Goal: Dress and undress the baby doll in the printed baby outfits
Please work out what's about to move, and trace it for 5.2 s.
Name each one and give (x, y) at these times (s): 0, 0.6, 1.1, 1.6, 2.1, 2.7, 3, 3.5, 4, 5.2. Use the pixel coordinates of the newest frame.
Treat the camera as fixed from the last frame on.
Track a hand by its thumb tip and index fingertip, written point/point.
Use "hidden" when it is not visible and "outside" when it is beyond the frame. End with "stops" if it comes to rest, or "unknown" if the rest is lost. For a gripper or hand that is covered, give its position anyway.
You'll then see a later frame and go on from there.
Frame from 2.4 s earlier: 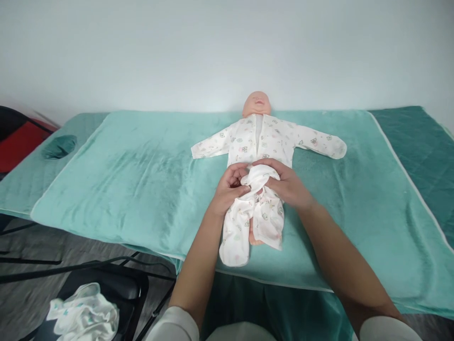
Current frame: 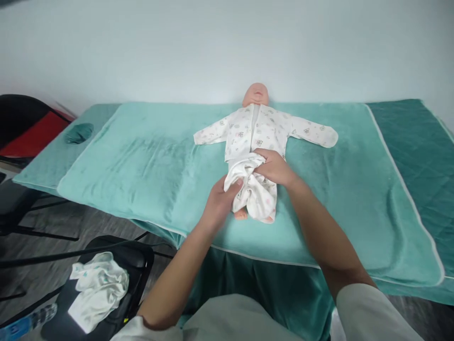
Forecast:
printed baby pants: (252, 187) (252, 210) (250, 202) (248, 196) (244, 194) (246, 195) (245, 195) (244, 192) (249, 196) (248, 189)
left hand: (244, 179)/(245, 180) (237, 227)/(238, 221) (232, 210)/(233, 208) (224, 187)/(225, 181) (228, 171)/(229, 161) (229, 209)/(230, 211) (224, 199)/(226, 198) (219, 183)/(220, 188) (233, 211)/(240, 208) (220, 178)/(223, 175)
right hand: (250, 168)/(247, 163) (251, 189)/(252, 187) (249, 185)/(249, 185) (248, 180)/(248, 182) (241, 185)/(245, 182) (247, 181)/(248, 179) (243, 184)/(251, 183) (246, 182)/(248, 180) (246, 174)/(249, 175) (251, 178)/(246, 158)

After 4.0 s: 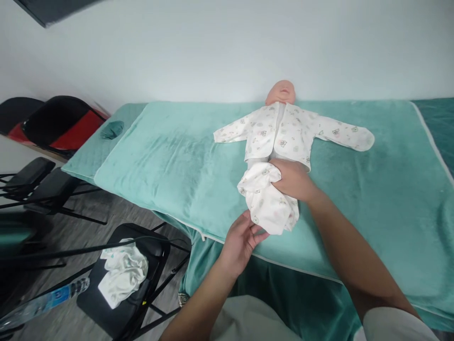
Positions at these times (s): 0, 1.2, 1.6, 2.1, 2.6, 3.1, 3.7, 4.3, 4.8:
printed baby jacket: (281, 132) (281, 132) (281, 132) (279, 134) (280, 143) (279, 142) stops
left hand: (252, 213)/(259, 210) (239, 178)/(242, 175) (245, 155)/(248, 155) (244, 141)/(247, 144) (212, 155)/(214, 156) (215, 160)/(216, 157) (215, 321)/(215, 315) (204, 282)/(193, 292) (182, 266)/(178, 278)
right hand: (266, 176)/(270, 177) (274, 180)/(269, 159) (289, 153)/(290, 150) (313, 143)/(312, 146) (363, 177)/(363, 178) (352, 182)/(354, 182) (275, 330)/outside outside (275, 337)/(270, 314)

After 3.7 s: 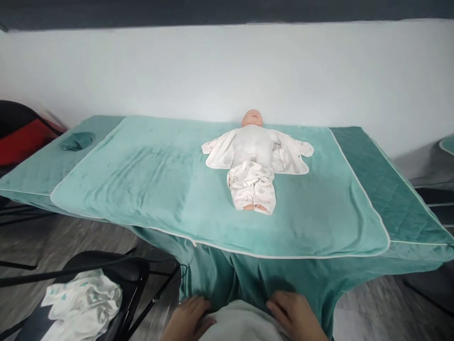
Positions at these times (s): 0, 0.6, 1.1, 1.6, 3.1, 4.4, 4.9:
left hand: (214, 318)/(213, 315) (211, 257)/(199, 273) (200, 234)/(193, 250) outside (233, 208)/(235, 213) (238, 156)/(235, 159) (234, 157)/(232, 161)
right hand: (268, 298)/(274, 311) (291, 303)/(299, 313) (269, 303)/(263, 286) (291, 275)/(291, 258) unknown

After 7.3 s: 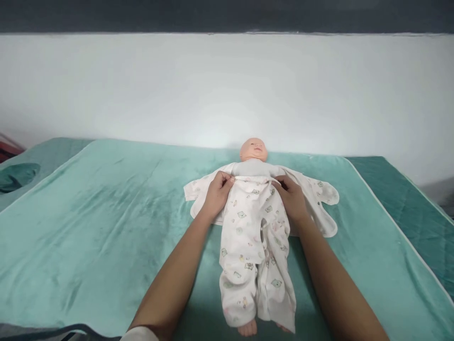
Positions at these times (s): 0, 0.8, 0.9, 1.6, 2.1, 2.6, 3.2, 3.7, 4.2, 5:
printed baby pants: (256, 246) (259, 241) (259, 243) (261, 235) (259, 236) (257, 235) (258, 236) (258, 232) (260, 233) (259, 239)
left hand: (232, 179)/(230, 184) (233, 185)/(232, 188) (233, 189)/(231, 191) (231, 190)/(235, 186) (234, 208)/(237, 188) (234, 207)/(237, 187) (230, 207)/(239, 203) (233, 200)/(236, 194) (237, 203)/(240, 195) (236, 204)/(242, 197)
right hand: (273, 182)/(271, 183) (273, 180)/(277, 185) (276, 182)/(279, 188) (278, 197)/(278, 194) (278, 195)/(276, 191) (279, 192)/(279, 188) (276, 194)/(277, 192) (280, 186)/(272, 183) (281, 189)/(274, 184) (276, 203)/(276, 199)

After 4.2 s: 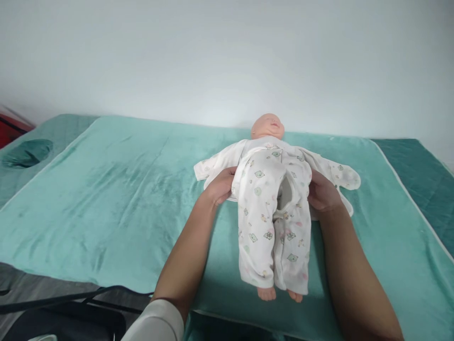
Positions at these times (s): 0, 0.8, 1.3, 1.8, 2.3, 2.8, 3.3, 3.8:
left hand: (250, 183)/(253, 175) (249, 185)/(255, 178) (247, 169)/(250, 171) (250, 168)/(253, 163) (248, 171)/(249, 165) (245, 157)/(250, 156) (251, 151)/(248, 154) (242, 143)/(240, 146)
right hand: (299, 170)/(291, 165) (291, 185)/(292, 181) unknown

